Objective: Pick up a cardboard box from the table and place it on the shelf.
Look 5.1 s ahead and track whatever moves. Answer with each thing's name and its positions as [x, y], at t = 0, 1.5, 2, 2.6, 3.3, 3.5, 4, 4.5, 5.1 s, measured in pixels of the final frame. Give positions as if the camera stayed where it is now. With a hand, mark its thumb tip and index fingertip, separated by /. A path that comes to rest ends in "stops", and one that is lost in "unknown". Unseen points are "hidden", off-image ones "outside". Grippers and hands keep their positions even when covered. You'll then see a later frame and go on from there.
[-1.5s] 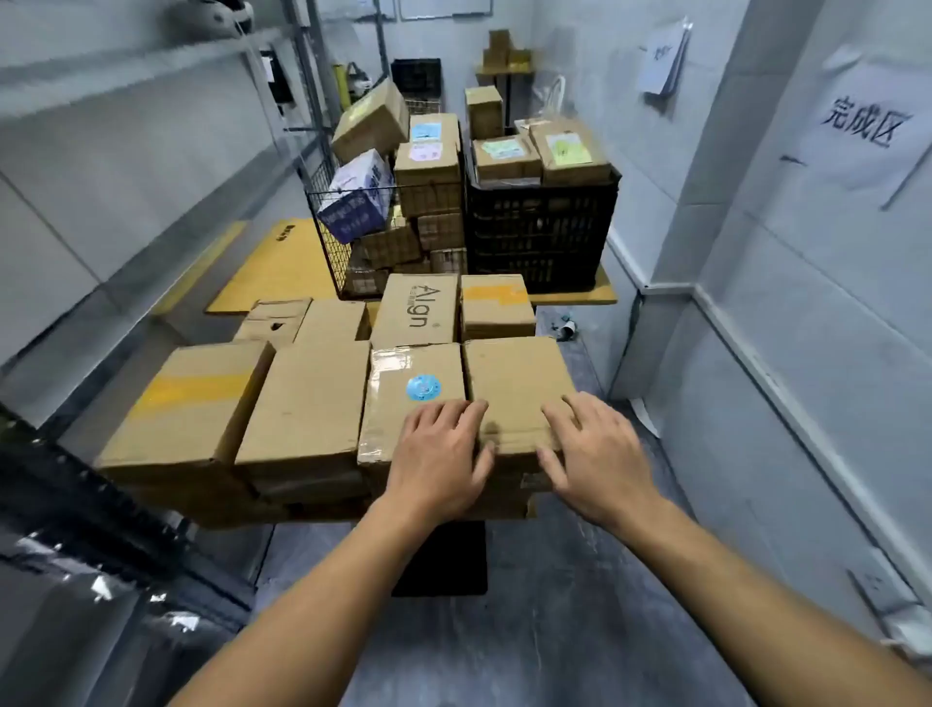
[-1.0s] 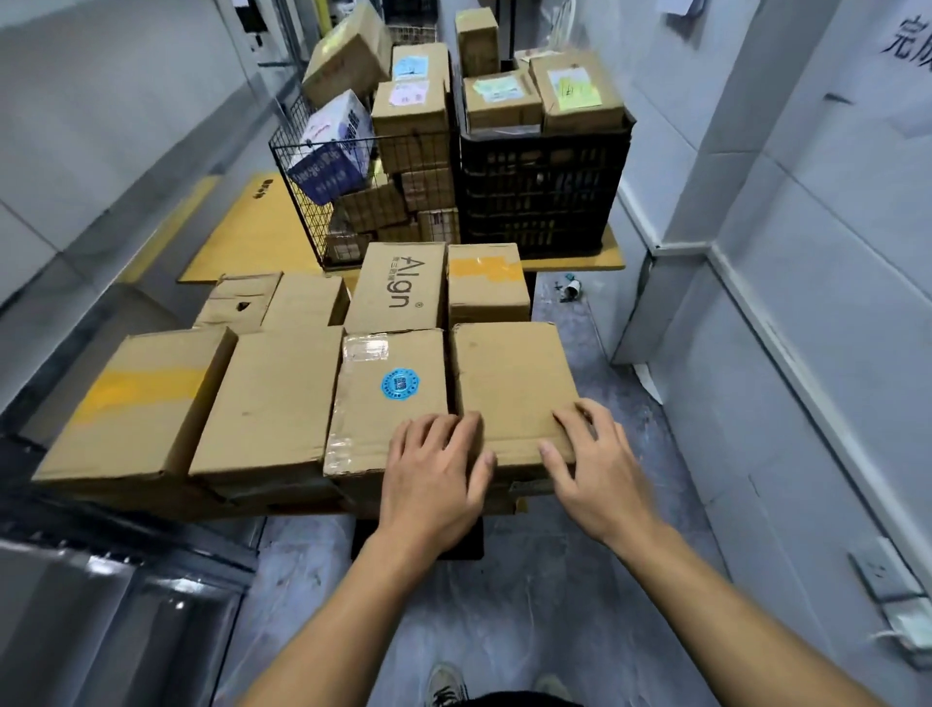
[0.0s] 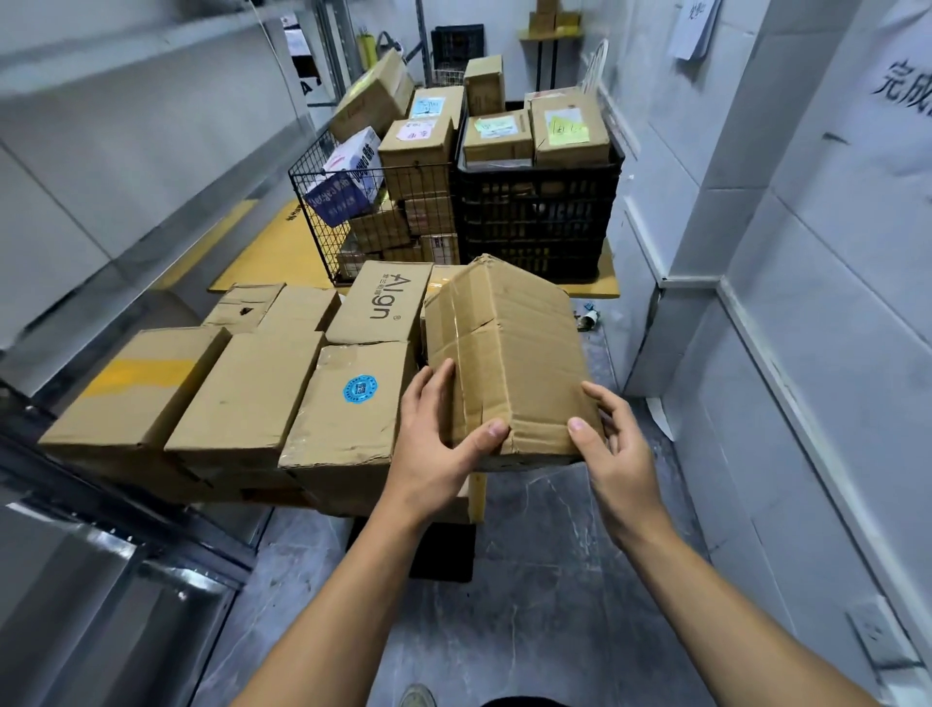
cardboard box with white shipping label: [507, 361] [459, 361] [271, 400] outside hidden hidden hidden hidden hidden
left hand: [505, 427]/[454, 355] [445, 431]/[402, 377] [249, 514]/[164, 457] unknown
right hand: [573, 418]/[575, 384] [548, 413]/[544, 360] [324, 497]/[352, 392] outside unknown

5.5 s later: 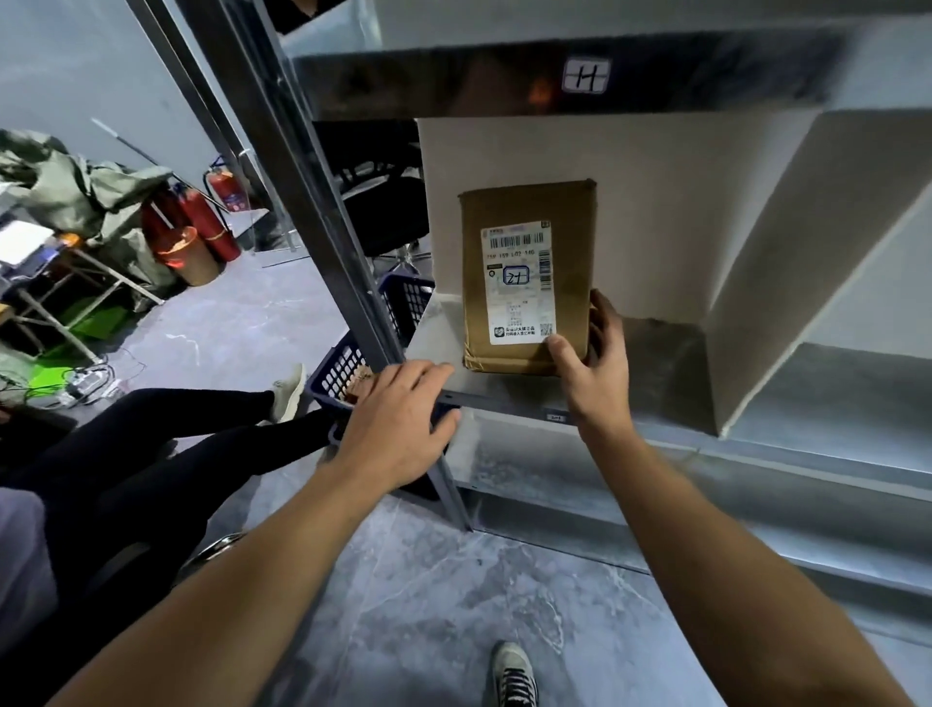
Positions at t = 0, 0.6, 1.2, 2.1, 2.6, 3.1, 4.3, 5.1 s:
cardboard box with white shipping label: [527, 277] [508, 289] [499, 298] [499, 298] hidden hidden hidden hidden
left hand: [456, 406]/[448, 362] [453, 398]/[449, 357] [432, 409]/[432, 366] outside unknown
right hand: [551, 332]/[589, 290] [517, 345]/[559, 297] [524, 360]/[558, 326] outside unknown

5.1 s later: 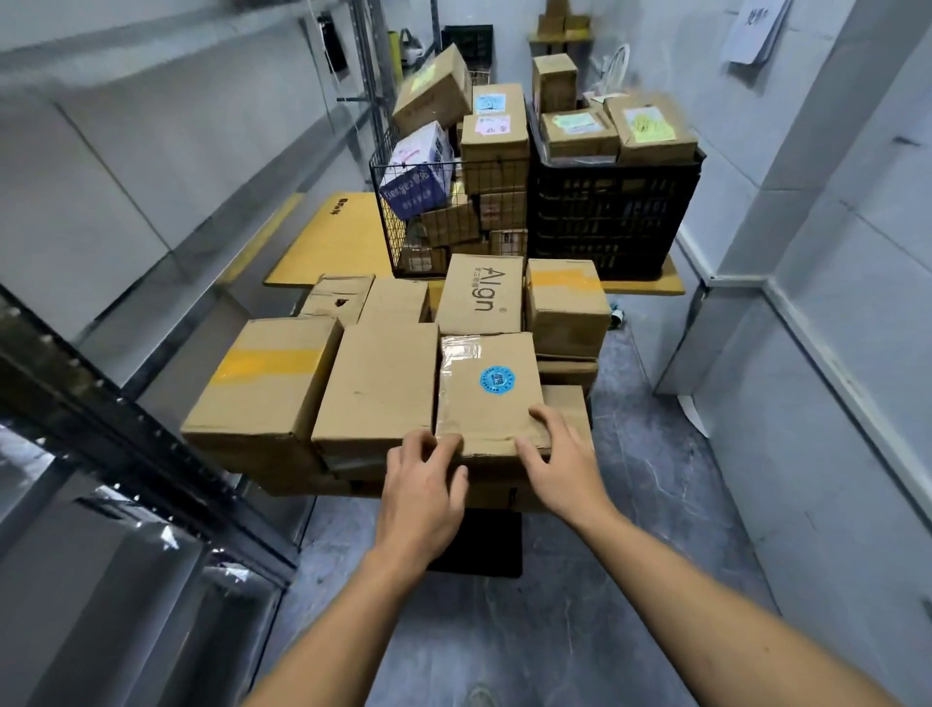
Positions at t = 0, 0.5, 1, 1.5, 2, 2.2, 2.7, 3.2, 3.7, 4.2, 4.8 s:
cardboard box with round blue sticker and blue-striped label: [491, 396] [523, 389] [531, 377] [531, 371] [544, 360] [536, 368] [449, 405] outside hidden hidden hidden
left hand: [463, 464]/[459, 435] [496, 454]/[484, 412] [522, 428]/[496, 404] [542, 431]/[517, 392] [521, 415]/[489, 389] [519, 432]/[490, 398] [446, 499]/[405, 456] outside unknown
right hand: [519, 435]/[530, 406] [569, 432]/[567, 398] [601, 429]/[588, 395] [584, 404]/[579, 370] [614, 404]/[609, 374] [614, 403]/[619, 358] [519, 467]/[520, 392] outside/[180, 701] unknown

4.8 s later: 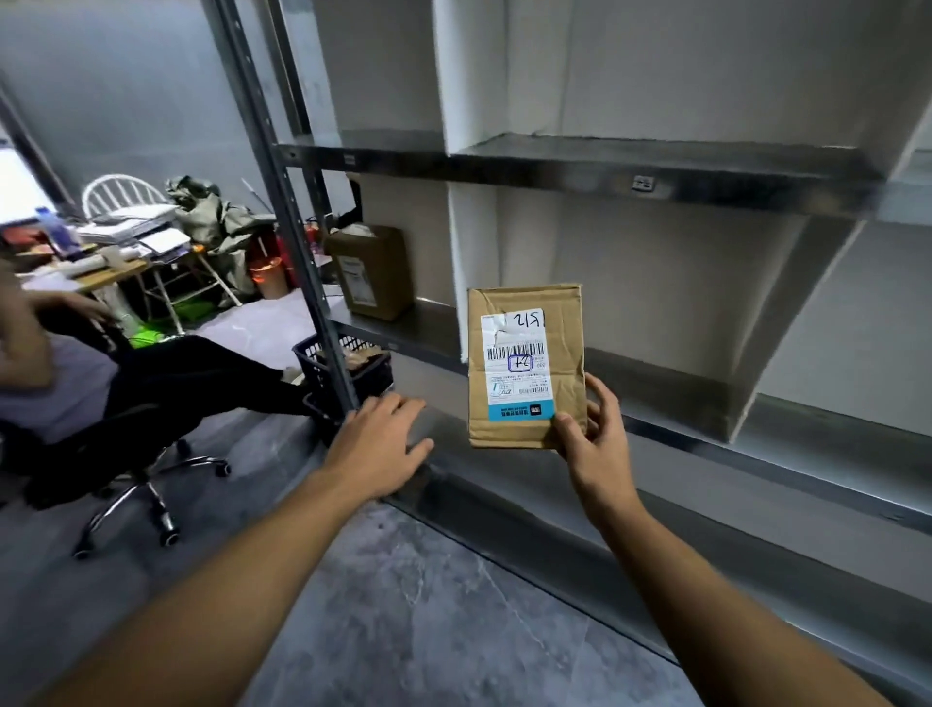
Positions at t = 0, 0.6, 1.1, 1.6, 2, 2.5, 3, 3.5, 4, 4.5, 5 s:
cardboard box with round blue sticker and blue-striped label: [526, 366] [349, 311] [357, 277] [405, 264] [407, 262] [408, 266] [407, 268] [399, 274] [399, 274] hidden hidden
left hand: [433, 434]/[424, 392] [306, 363]/[309, 337] [314, 323]/[321, 300] [356, 309]/[364, 294] [363, 305]/[372, 292] [356, 308]/[365, 296] [350, 310]/[360, 298] [346, 331]/[362, 315] [388, 383]/[414, 366] [609, 612]/[662, 594] outside
right hand: [560, 410]/[582, 373] [397, 352]/[413, 324] [395, 322]/[419, 303] [428, 304]/[453, 300] [428, 314]/[457, 294] [423, 316]/[452, 302] [426, 317]/[454, 307] [387, 358]/[411, 347] [411, 438]/[436, 438] outside unknown

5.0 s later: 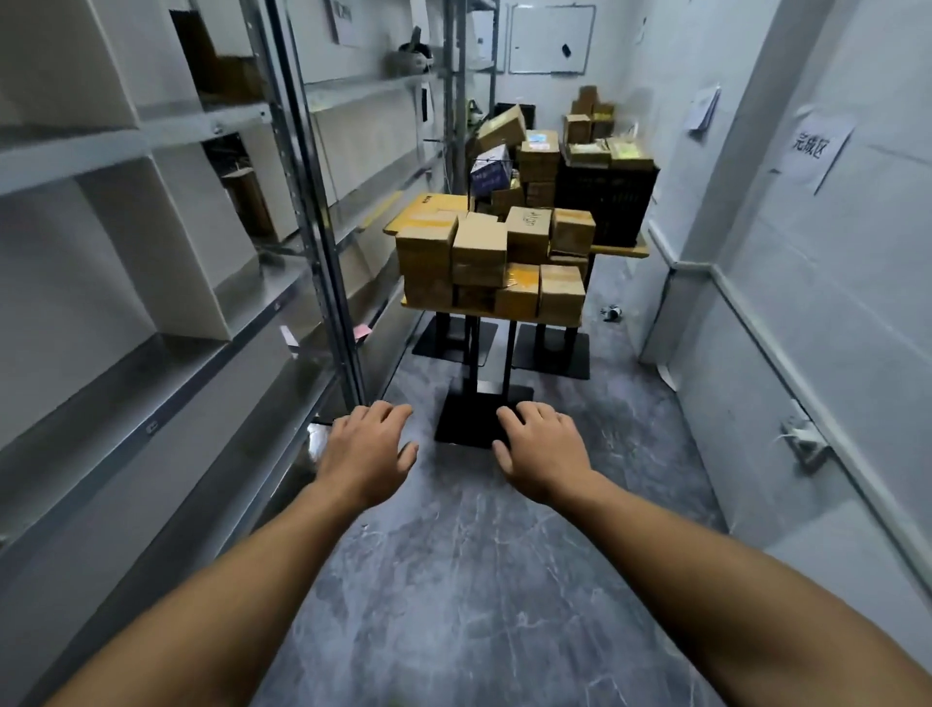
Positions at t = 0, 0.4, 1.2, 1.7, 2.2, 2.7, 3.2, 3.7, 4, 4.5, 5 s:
cardboard box with label marked 7786: [479, 251] [479, 251] [479, 251] [479, 251] [490, 252] [498, 225] [491, 219] [493, 213] [483, 215] [452, 214] [417, 210]
left hand: [416, 439]/[409, 405] [429, 319]/[427, 296] [462, 238]/[461, 226] [469, 241]/[463, 235] [479, 236]/[474, 230] [470, 211]/[470, 202] [483, 206]/[471, 201] [473, 202]/[469, 190] [480, 201]/[466, 198] [456, 203]/[438, 187] [424, 210]/[407, 184]
right hand: [495, 440]/[502, 414] [483, 331]/[491, 316] [491, 242]/[496, 234] [493, 241]/[496, 239] [506, 240]/[508, 239] [520, 221]/[522, 209] [523, 218]/[520, 203] [508, 202]/[516, 197] [518, 210]/[519, 196] [495, 205]/[491, 193] [454, 211]/[459, 184]

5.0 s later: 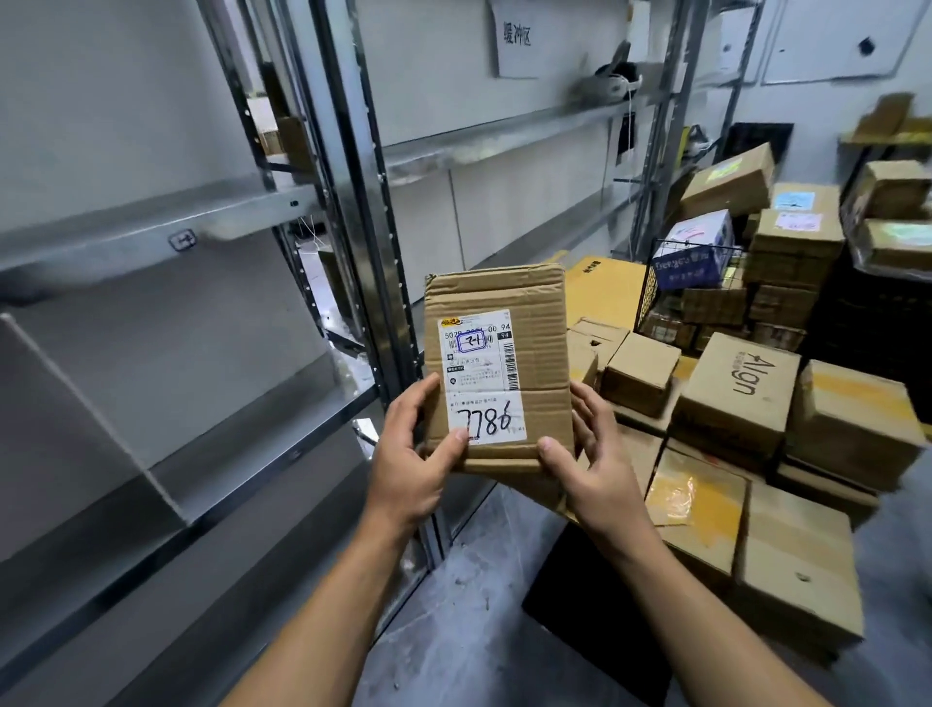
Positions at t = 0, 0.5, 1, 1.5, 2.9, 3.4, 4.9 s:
cardboard box with label marked 7786: [498, 370] [402, 481] [218, 626] hidden hidden hidden hidden
left hand: [465, 432]/[440, 375] [344, 579]/[319, 491] outside unknown
right hand: [535, 442]/[563, 381] [449, 560]/[496, 499] [326, 687]/[364, 599] outside unknown

